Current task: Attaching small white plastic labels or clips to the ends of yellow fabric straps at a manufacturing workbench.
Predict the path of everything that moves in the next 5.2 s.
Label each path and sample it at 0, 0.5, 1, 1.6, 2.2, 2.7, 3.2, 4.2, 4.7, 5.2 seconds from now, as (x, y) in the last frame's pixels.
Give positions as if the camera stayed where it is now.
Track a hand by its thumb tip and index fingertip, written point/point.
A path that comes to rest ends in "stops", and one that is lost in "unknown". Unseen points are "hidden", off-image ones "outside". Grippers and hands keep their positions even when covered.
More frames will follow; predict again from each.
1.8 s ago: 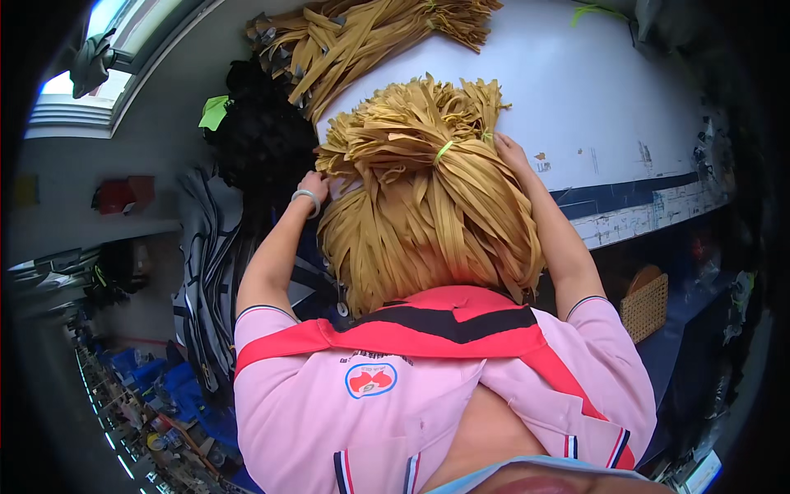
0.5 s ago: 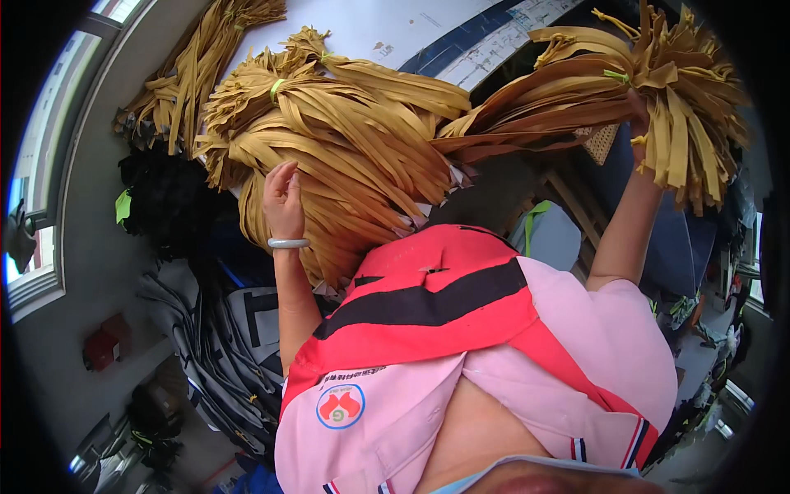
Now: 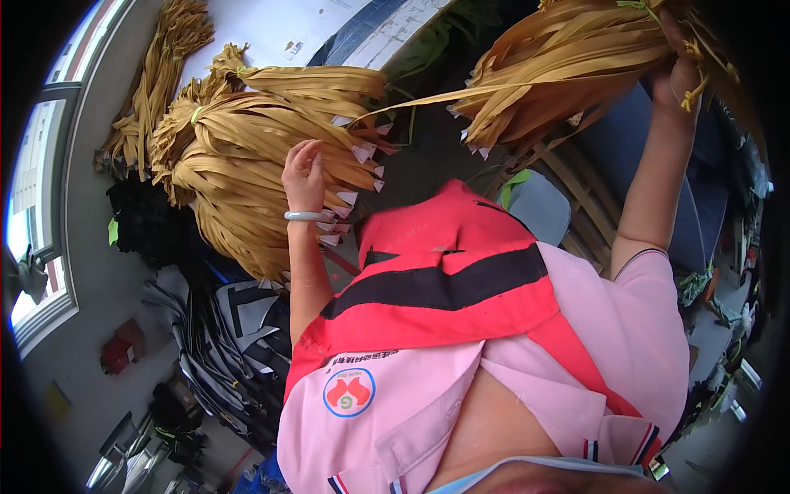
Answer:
tied bundle of yellow straps with white end tabs: (570, 64) outside outside outside stops
left hand: (318, 153)/(319, 144) (374, 142)/(374, 131) (481, 32)/(460, 9) (412, 28)/(405, 29) (413, 33)/(409, 32) (431, 89)/(438, 86) (503, 117)/(498, 119) (496, 141)/(488, 138) (448, 96)/(442, 94) (377, 36)/(366, 35)

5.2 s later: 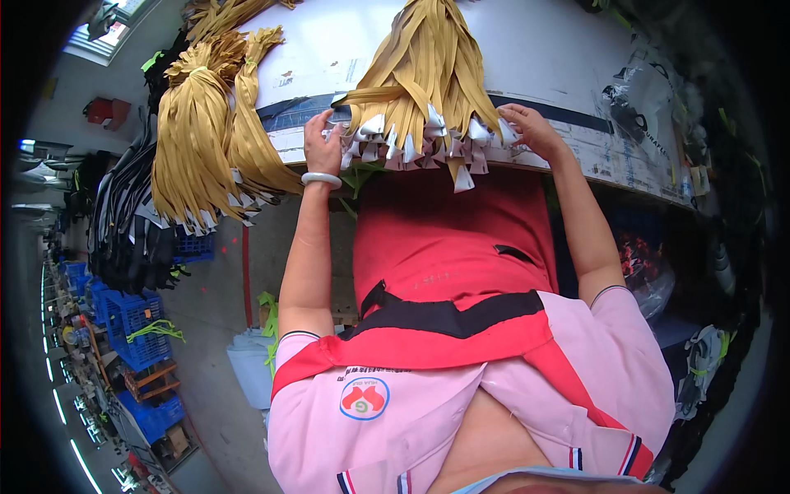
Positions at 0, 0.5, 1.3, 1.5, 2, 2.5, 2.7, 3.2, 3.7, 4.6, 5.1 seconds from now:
tied bundle of yellow straps with white end tabs: (426, 72) (433, 77) (446, 84) stops
left hand: (338, 127)/(335, 117) (368, 156)/(367, 141) (365, 169)/(367, 160) (353, 154)/(355, 148) (351, 110)/(343, 91) (364, 131)/(361, 127) (387, 138)/(384, 130) (398, 174)/(407, 169) (395, 162)/(399, 153) (392, 157)/(391, 146) (421, 151)/(420, 142)
right hand: (502, 110)/(496, 116) (496, 118)/(501, 119) (532, 137)/(530, 128) (547, 137)/(547, 124) (448, 150)/(440, 132) (477, 122)/(469, 104) (480, 125)/(471, 116) (410, 138)/(400, 118) (408, 169)/(408, 159) (397, 146)/(397, 142) (431, 143)/(435, 137)

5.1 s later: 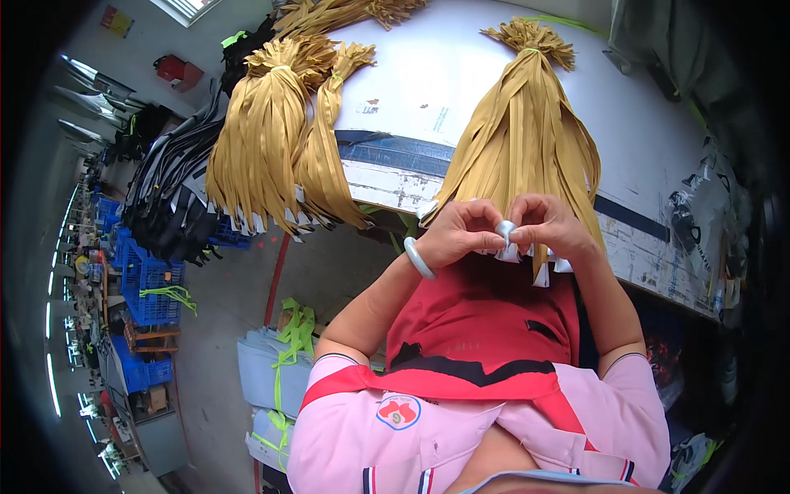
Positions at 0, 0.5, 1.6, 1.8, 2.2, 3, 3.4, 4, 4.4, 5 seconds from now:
left hand: (500, 240)/(501, 230) (487, 205)/(487, 205) (475, 227)/(458, 223) (491, 233)/(475, 228) (462, 217)/(444, 219) (437, 210)/(438, 187) (426, 223)/(425, 207) (431, 233)/(438, 226) (454, 207)/(457, 198) (468, 210)/(465, 199)
right hand: (512, 235)/(516, 228) (494, 209)/(501, 204) (533, 200)/(530, 215) (500, 216)/(504, 231) (559, 198)/(556, 218) (496, 219)/(495, 219) (476, 228)/(476, 217) (490, 224)/(490, 219) (471, 216)/(473, 206) (479, 212)/(476, 208)

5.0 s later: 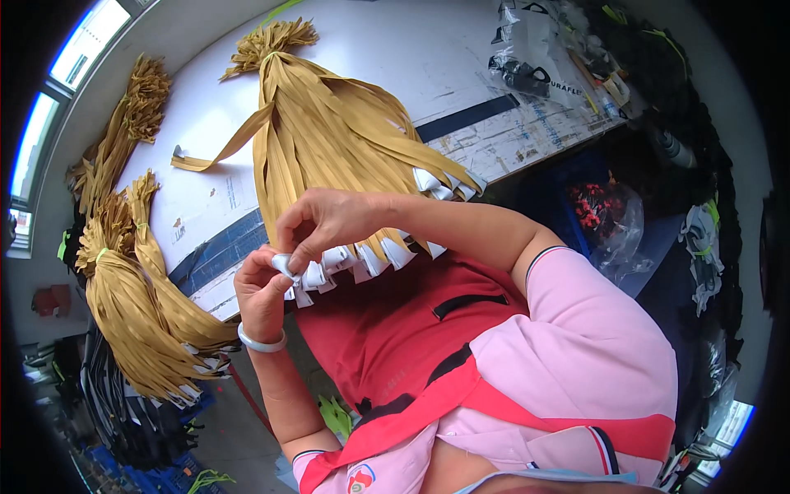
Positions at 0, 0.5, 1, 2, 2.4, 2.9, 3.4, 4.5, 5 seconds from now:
left hand: (291, 272)/(281, 264) (294, 251)/(289, 257) (303, 255)/(286, 241) (309, 254)/(301, 247) (300, 251)/(292, 240) (316, 267)/(314, 268) (182, 304)/(183, 299) (289, 270)/(285, 259) (298, 274)/(291, 263)
right hand: (295, 270)/(293, 267) (302, 246)/(307, 239) (309, 240)/(309, 236) (308, 245)/(311, 241) (307, 228)/(306, 223) (318, 251)/(337, 255) (361, 197)/(376, 212) (291, 250)/(293, 252) (306, 270)/(306, 264)

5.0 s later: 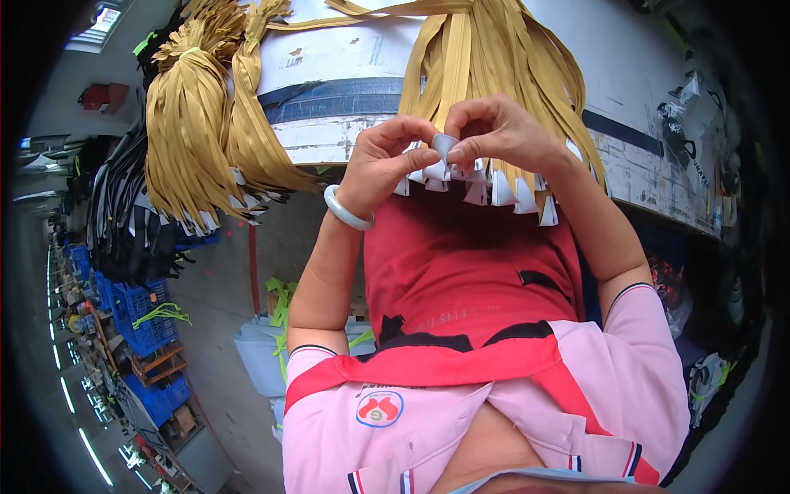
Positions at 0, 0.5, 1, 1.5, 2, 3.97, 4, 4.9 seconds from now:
left hand: (435, 155)/(433, 141) (434, 142)/(426, 133) (425, 148)/(425, 130) (319, 120)/(319, 118) (398, 167)/(394, 157) (426, 119)/(430, 102) (431, 125)/(433, 103) (407, 139)/(414, 134)
right hand: (451, 156)/(450, 150) (444, 141)/(453, 136) (447, 139)/(446, 129) (517, 112)/(516, 133) (462, 152)/(470, 159) (446, 115)/(447, 108) (450, 112)/(451, 106) (466, 125)/(469, 137)

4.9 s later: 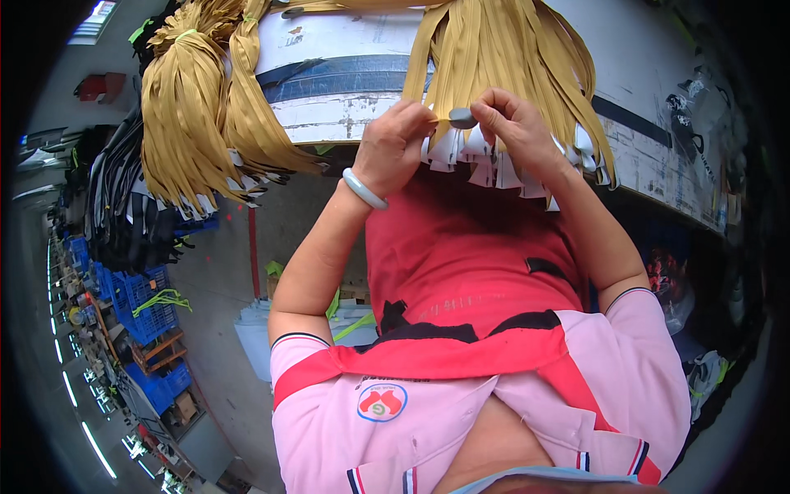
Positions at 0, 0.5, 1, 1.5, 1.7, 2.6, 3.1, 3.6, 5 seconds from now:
left hand: (412, 118)/(420, 112) (387, 147)/(384, 143) (402, 147)/(396, 133) (415, 134)/(409, 120) (415, 136)/(415, 120) (421, 130)/(421, 118) (428, 118)/(426, 97) (421, 135)/(411, 137) (432, 143)/(435, 139)
right hand: (475, 105)/(477, 117) (475, 128)/(477, 129) (427, 161)/(412, 142) (428, 155)/(430, 138) (433, 155)/(434, 143) (440, 131)/(446, 127) (447, 104)/(447, 100) (479, 113)/(483, 122) (453, 155)/(447, 143)

